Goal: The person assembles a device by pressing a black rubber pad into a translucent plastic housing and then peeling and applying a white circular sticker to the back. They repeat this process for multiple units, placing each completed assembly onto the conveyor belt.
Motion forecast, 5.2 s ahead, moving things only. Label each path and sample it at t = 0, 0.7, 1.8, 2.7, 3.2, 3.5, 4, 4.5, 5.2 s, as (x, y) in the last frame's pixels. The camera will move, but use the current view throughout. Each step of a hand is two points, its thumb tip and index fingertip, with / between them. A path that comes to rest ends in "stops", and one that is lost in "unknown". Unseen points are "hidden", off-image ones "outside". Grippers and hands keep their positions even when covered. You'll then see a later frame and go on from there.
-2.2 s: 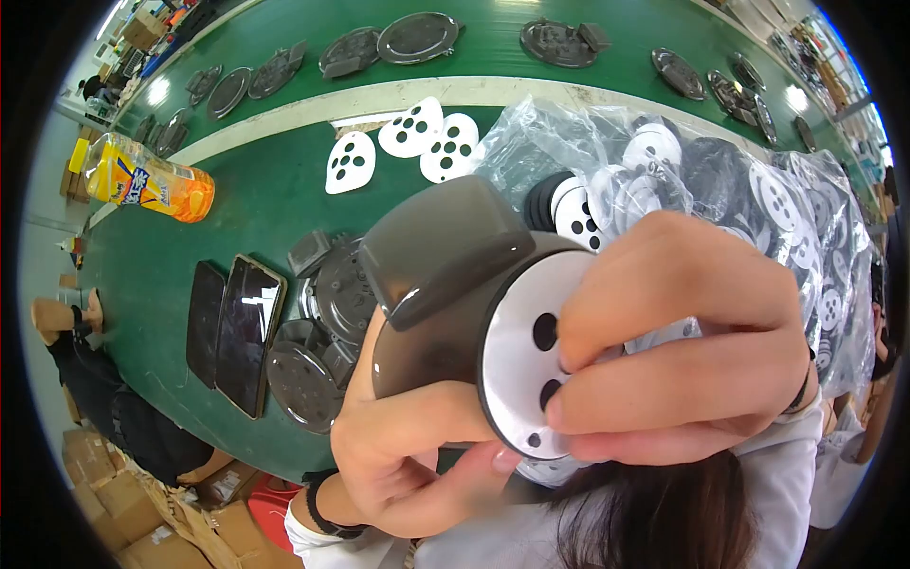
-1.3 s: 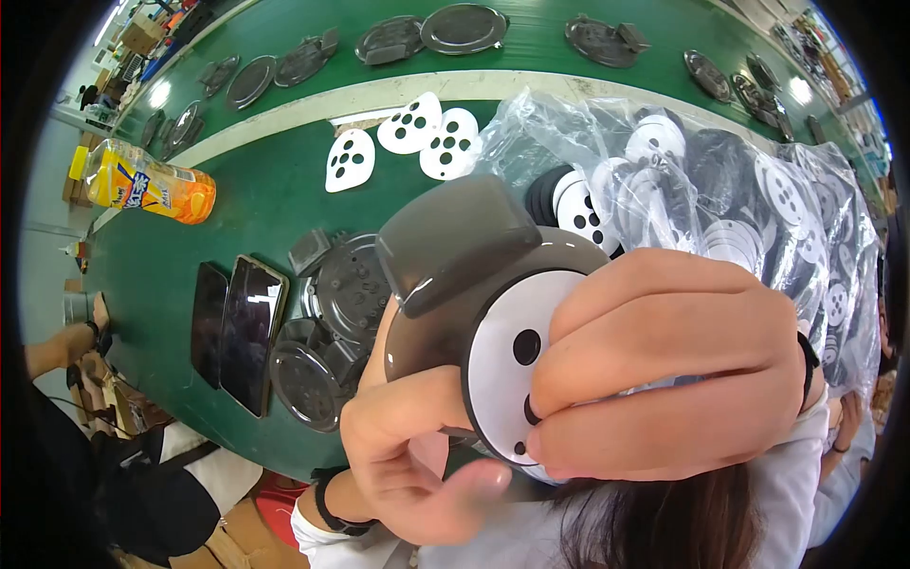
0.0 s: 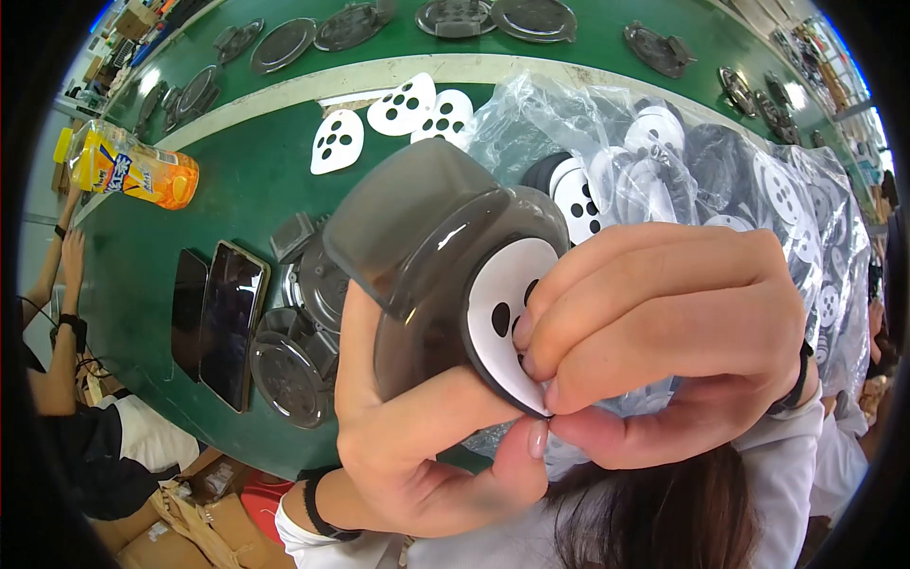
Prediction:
translucent gray plastic housing: (444, 292) (442, 291) (450, 293) (471, 291) (479, 290) (472, 288) (468, 270) (466, 262) (200, 243)
black round rubber pad: (469, 334) (469, 340) (476, 356) (502, 349) (503, 352) (500, 357) (529, 380) (504, 333) (198, 256)
white backing paper with holes: (506, 321) (496, 317) (506, 341) (508, 317) (509, 321) (510, 323) (519, 308) (619, 300) (513, 121)
left hand: (501, 420)/(511, 394) (534, 399)/(533, 365) (511, 439)/(525, 404) (516, 408)/(537, 388) (523, 407)/(544, 376) (528, 407)/(545, 376) (526, 417)/(533, 376) (468, 380)/(473, 307) (175, 331)/(176, 233)
right hand: (577, 396)/(574, 379) (570, 377)/(571, 365) (557, 387)/(566, 388) (570, 380)/(573, 379) (565, 392)/(581, 372) (572, 393)/(587, 384) (592, 376)/(601, 363) (690, 312)/(720, 262) (561, 90)/(566, 81)

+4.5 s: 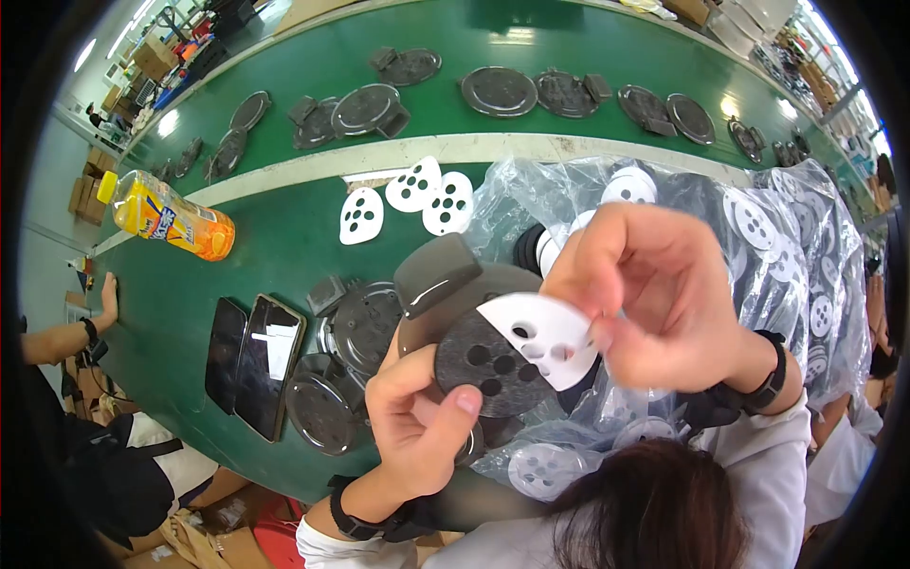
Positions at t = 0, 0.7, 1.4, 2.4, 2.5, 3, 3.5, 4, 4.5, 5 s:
translucent gray plastic housing: (462, 316) (273, 299) (462, 349) (428, 327) (411, 323) (439, 334) (438, 345) (447, 315) (511, 386) (539, 405)
black round rubber pad: (491, 366) (271, 308) (469, 359) (558, 381) (558, 365) (597, 300) (607, 253) (607, 299) (591, 408) (631, 412)
white backing paper with holes: (545, 336) (490, 214) (371, 250) stops
left hand: (464, 400)/(468, 348) (254, 358)/(249, 290) (440, 390)/(459, 345) (421, 374)/(291, 285) (403, 372)/(280, 277) (446, 410)/(367, 258) (378, 373)/(415, 289) (432, 385)/(397, 305) (485, 461)/(457, 402) (487, 493)/(480, 428)
right hand: (595, 340)/(618, 305) (528, 181)/(532, 172) (583, 356)/(572, 358) (578, 350)/(568, 333) (593, 338)/(569, 322) (592, 264)/(571, 277) (621, 226)/(575, 228) (605, 292)/(577, 251) (601, 402)/(598, 371) (590, 404)/(591, 387)

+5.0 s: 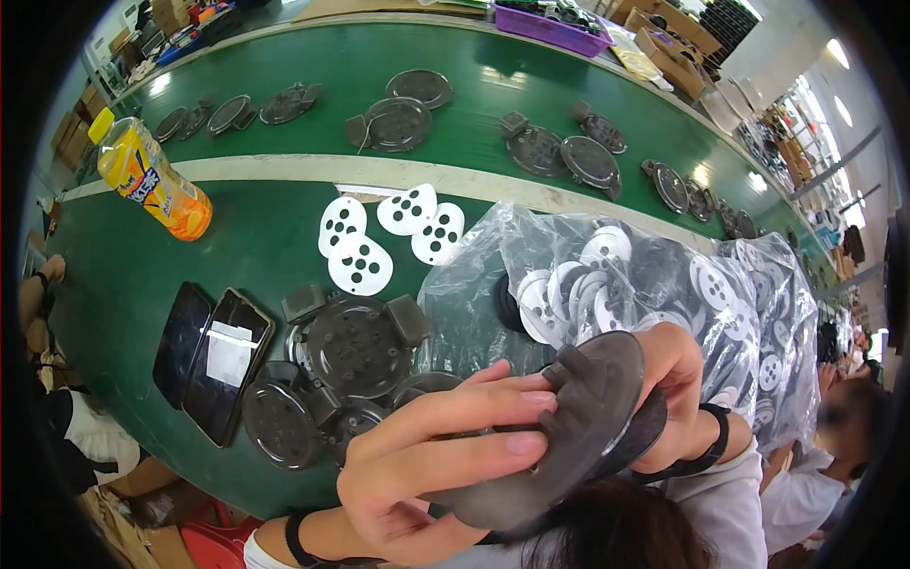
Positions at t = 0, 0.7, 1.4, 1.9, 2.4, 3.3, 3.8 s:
translucent gray plastic housing: (562, 427) (572, 420) (566, 404) (586, 445) (572, 410) (587, 457) (580, 450)
black round rubber pad: (637, 431) (624, 415) (612, 402) (618, 414) (625, 427) hidden hidden
left hand: (506, 510)/(509, 447) (519, 513)/(526, 446) (513, 494)/(528, 417) (511, 511)/(535, 491) (515, 511)/(515, 427) (517, 553)/(553, 521) (485, 554)/(526, 487)
right hand: (600, 427)/(606, 411) (577, 433)/(587, 403) (562, 421)/(580, 385) (566, 448)/(544, 413) (582, 429)/(597, 402) (582, 466)/(578, 447) (596, 464)/(603, 454)

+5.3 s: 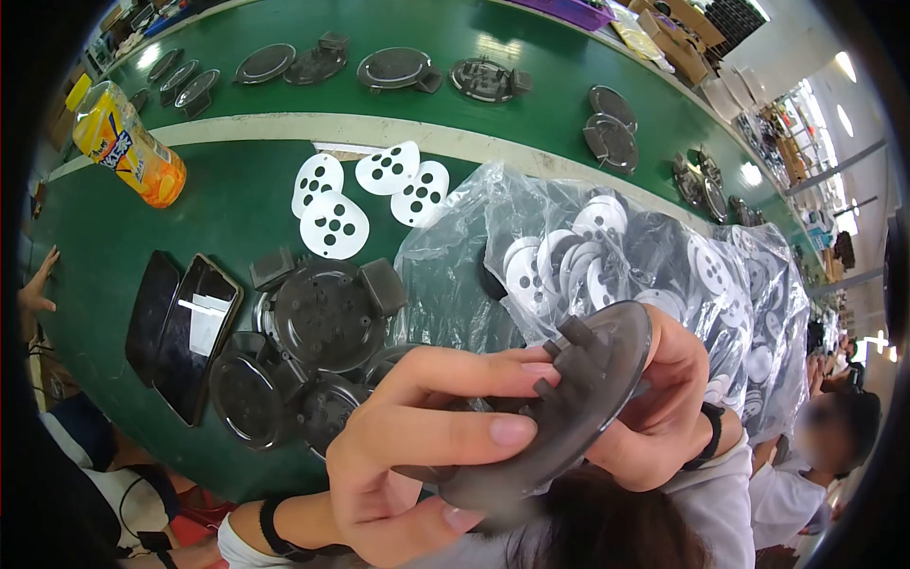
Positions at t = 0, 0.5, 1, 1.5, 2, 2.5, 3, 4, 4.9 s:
translucent gray plastic housing: (566, 403) (531, 365) (524, 362) (496, 370) (497, 362) (498, 359) (493, 366) (476, 415) (502, 393)
black round rubber pad: hidden (556, 401) (554, 381) (515, 396) (518, 394) (520, 388) (527, 383) (487, 424) (500, 403)
left hand: (495, 514)/(477, 428) (457, 464)/(469, 366) (424, 447)/(464, 352) (471, 443)/(440, 386) (447, 418)/(427, 377) (457, 413)/(432, 376) (487, 414)/(466, 395) (428, 385)/(423, 373) (439, 380)/(416, 333)
right hand: (556, 430)/(592, 387) (560, 409)/(602, 376) (557, 387)/(597, 361) (518, 399)/(524, 361) (522, 400)/(537, 332) (519, 397)/(532, 329) (514, 399)/(531, 336) (572, 364)/(612, 288) (561, 382)/(521, 328)

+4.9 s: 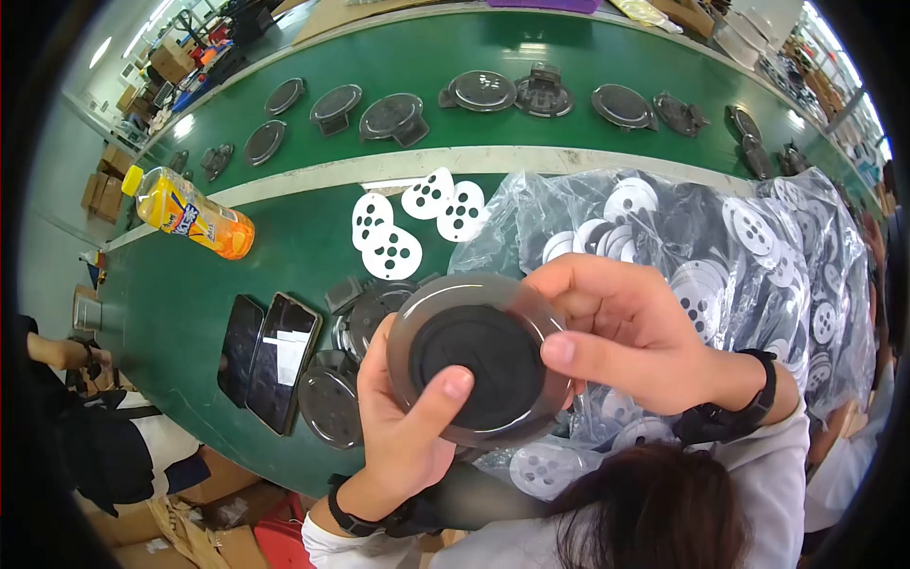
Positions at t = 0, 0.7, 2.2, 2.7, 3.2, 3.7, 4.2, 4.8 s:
translucent gray plastic housing: (481, 358) (484, 364) (389, 294) (427, 308) (531, 8) (587, 36) stops
black round rubber pad: (478, 366) (482, 371) (389, 291) (430, 311) (531, 7) (587, 35) stops
translucent gray plastic housing: (392, 117) (392, 117) (392, 117) (392, 117) (392, 117) (552, 96) (489, 203) (306, 253)
left hand: (452, 358)/(440, 325) (486, 372)/(453, 332) (386, 314)/(351, 263) (423, 325)/(412, 281) (413, 296)/(409, 268) (433, 303)/(432, 281) (446, 335)/(441, 268) (310, 280)/(283, 243)
right hand: (550, 353)/(521, 312) (526, 385)/(530, 338) (582, 127)/(583, 104) (431, 293)/(426, 247) outside/(551, 7) (563, 141)/(559, 83) (555, 276)/(469, 130) (464, 193)/(451, 171)

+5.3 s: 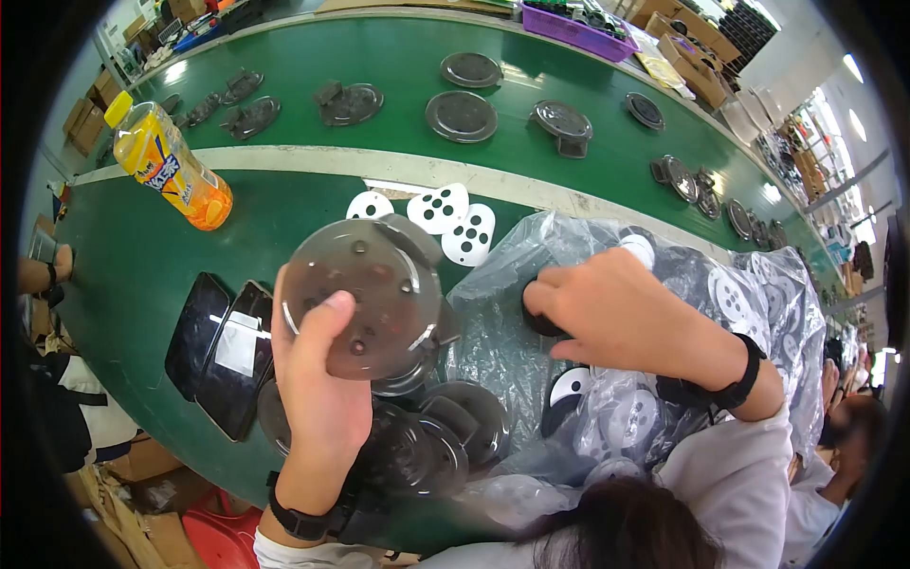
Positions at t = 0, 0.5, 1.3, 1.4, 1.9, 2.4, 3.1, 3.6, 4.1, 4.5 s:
translucent gray plastic housing: (363, 297) (440, 352) (479, 349) stops
black rubber pad with white backing: hidden (584, 309) (534, 410) (526, 423) (545, 409) (542, 413) (536, 423) (532, 423) (531, 436) (534, 423)
left hand: (344, 297)/(325, 250) (443, 342)/(441, 310) (531, 432)/(520, 398) (525, 428)/(518, 409) (528, 443)/(518, 425) (529, 448)/(518, 430) (523, 441)/(519, 417) stops
right hand: (578, 343)/(563, 316) (598, 315)/(596, 306) (580, 386)/(572, 360) (573, 395)/(585, 378) (583, 408)/(567, 403) (576, 406)/(552, 413) (573, 412)/(548, 411) (563, 411)/(547, 414) (564, 413)/(557, 418) (556, 415)/(551, 419)

